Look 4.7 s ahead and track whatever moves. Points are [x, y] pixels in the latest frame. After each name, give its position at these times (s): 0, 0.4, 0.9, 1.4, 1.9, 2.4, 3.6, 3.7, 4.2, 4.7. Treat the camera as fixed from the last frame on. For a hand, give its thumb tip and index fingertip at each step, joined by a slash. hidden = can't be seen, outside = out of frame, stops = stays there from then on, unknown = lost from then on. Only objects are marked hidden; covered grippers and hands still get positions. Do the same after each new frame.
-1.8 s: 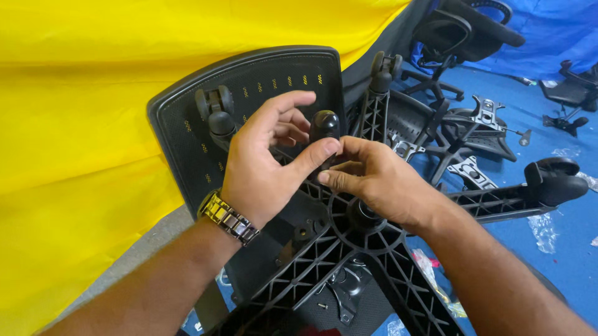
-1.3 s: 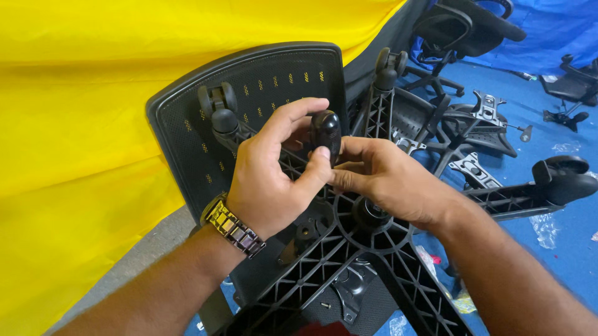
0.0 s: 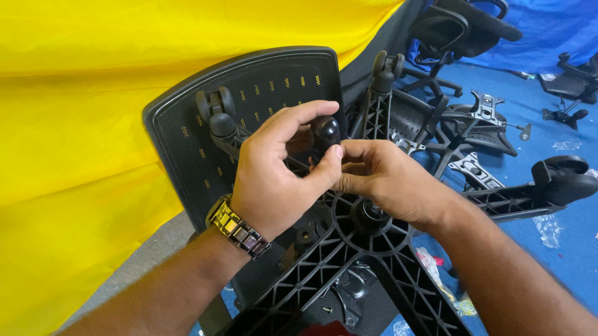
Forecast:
left hand: [341, 148]/[337, 101] [344, 147]/[333, 99] [345, 150]/[329, 104] [334, 151]/[331, 105] [341, 152]/[326, 106] [347, 159]/[334, 113] [346, 156]/[331, 105] [343, 154]/[330, 104] [343, 154]/[338, 111] [338, 147]/[325, 101]
right hand: [325, 184]/[314, 168] [328, 184]/[316, 164] [326, 183]/[314, 163] [326, 185]/[318, 173] [326, 184]/[315, 167] [332, 189]/[317, 163] [322, 185]/[317, 155] stops

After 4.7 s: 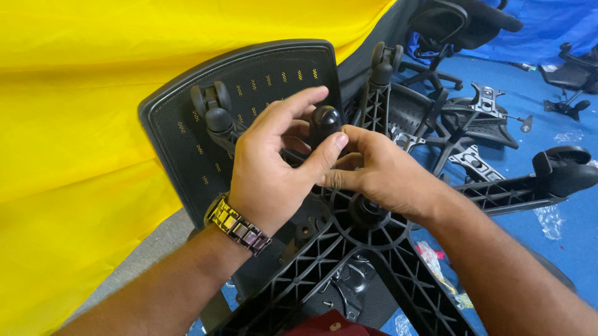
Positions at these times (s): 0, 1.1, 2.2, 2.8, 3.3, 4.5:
left hand: [335, 140]/[322, 93] [341, 145]/[330, 96] [332, 145]/[333, 93] [329, 146]/[327, 96] [330, 143]/[320, 89] [338, 142]/[335, 98]
right hand: [320, 175]/[316, 148] [325, 177]/[317, 147] [326, 182]/[311, 147] [322, 177]/[306, 161] [321, 177]/[307, 158] [326, 179]/[317, 151]

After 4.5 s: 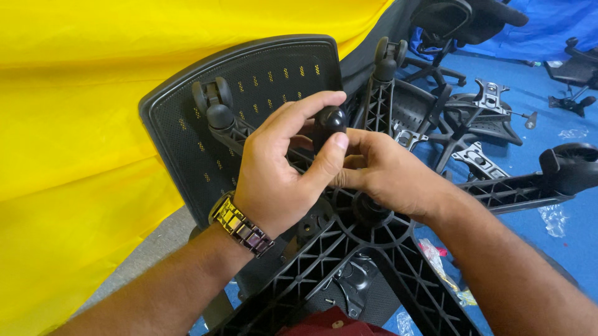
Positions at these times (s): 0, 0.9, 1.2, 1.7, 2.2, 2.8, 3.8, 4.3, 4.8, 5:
left hand: [341, 139]/[339, 95] [326, 132]/[329, 94] [339, 140]/[333, 91] [346, 138]/[341, 88] [350, 139]/[347, 95] [341, 138]/[336, 95] [349, 141]/[341, 94] [348, 139]/[339, 99] [345, 136]/[338, 95] [343, 137]/[334, 92]
right hand: [328, 177]/[319, 148] [322, 174]/[315, 164] [326, 179]/[317, 153] [327, 175]/[319, 146] [329, 178]/[320, 153] [324, 175]/[318, 151] [322, 175]/[318, 153] [322, 174]/[317, 150] [323, 175]/[317, 154] [323, 176]/[316, 146]

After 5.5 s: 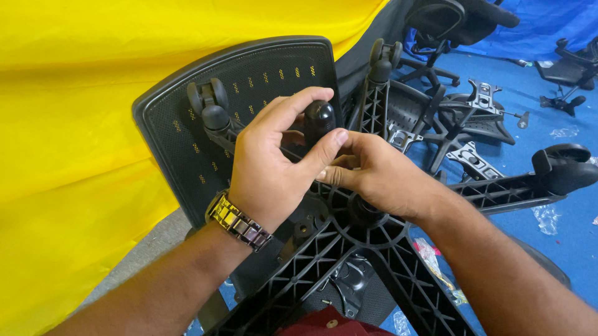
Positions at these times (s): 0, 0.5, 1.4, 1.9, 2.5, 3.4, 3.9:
black-handled screwdriver: [319, 128] [321, 128] [321, 124] [377, 90] [403, 80] [388, 110] [390, 104]
left hand: [339, 135]/[329, 93] [333, 138]/[329, 85] [343, 131]/[335, 87] [402, 82]/[398, 28] [424, 86]/[424, 39] [415, 120]/[415, 94] [413, 112]/[391, 63]
right hand: [319, 175]/[313, 155] [318, 176]/[309, 150] [318, 176]/[316, 153] [356, 131]/[353, 117] [379, 130]/[375, 116] [375, 156]/[373, 131] [378, 139]/[375, 129]

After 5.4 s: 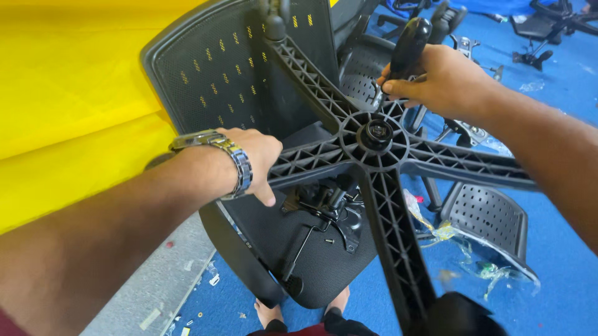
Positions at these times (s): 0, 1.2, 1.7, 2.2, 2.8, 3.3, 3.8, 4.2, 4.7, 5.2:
black-handled screwdriver: [402, 62] [415, 57] [410, 59] [395, 62] [385, 72] [383, 82] [378, 93] [387, 87] [374, 88] [372, 85]
black five-leg chair base with casters: [376, 137] [348, 132] [346, 128] [338, 122] [333, 119] [336, 124] [341, 130] [350, 134] stops
left hand: [267, 205]/[261, 167] [312, 262]/[282, 247] [277, 228]/[262, 200] [228, 180]/[225, 160] [210, 116]/[207, 104] [331, 217]/[320, 154] [289, 218]/[317, 155] [377, 142]/[356, 114] [370, 143]/[369, 130] [366, 136]/[360, 116]
right hand: [389, 89]/[389, 80] [399, 89]/[394, 81] [390, 95]/[389, 84] [385, 96]/[384, 86] [375, 112]/[375, 96] [367, 122]/[371, 113] [360, 129]/[366, 121] [373, 127]/[372, 110] [363, 126]/[361, 109] [359, 120]/[354, 105]

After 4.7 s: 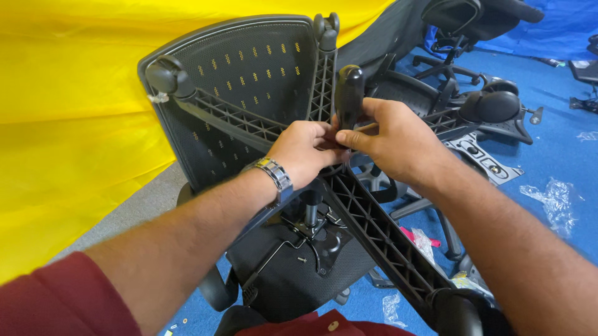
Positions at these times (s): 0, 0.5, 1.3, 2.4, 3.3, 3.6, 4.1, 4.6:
left hand: [348, 155]/[348, 143] [343, 148]/[339, 130] [343, 154]/[352, 147] [348, 160]/[353, 142] [345, 153]/[345, 143] [341, 153]/[345, 135] [344, 152]/[346, 132] [350, 156]/[354, 139]

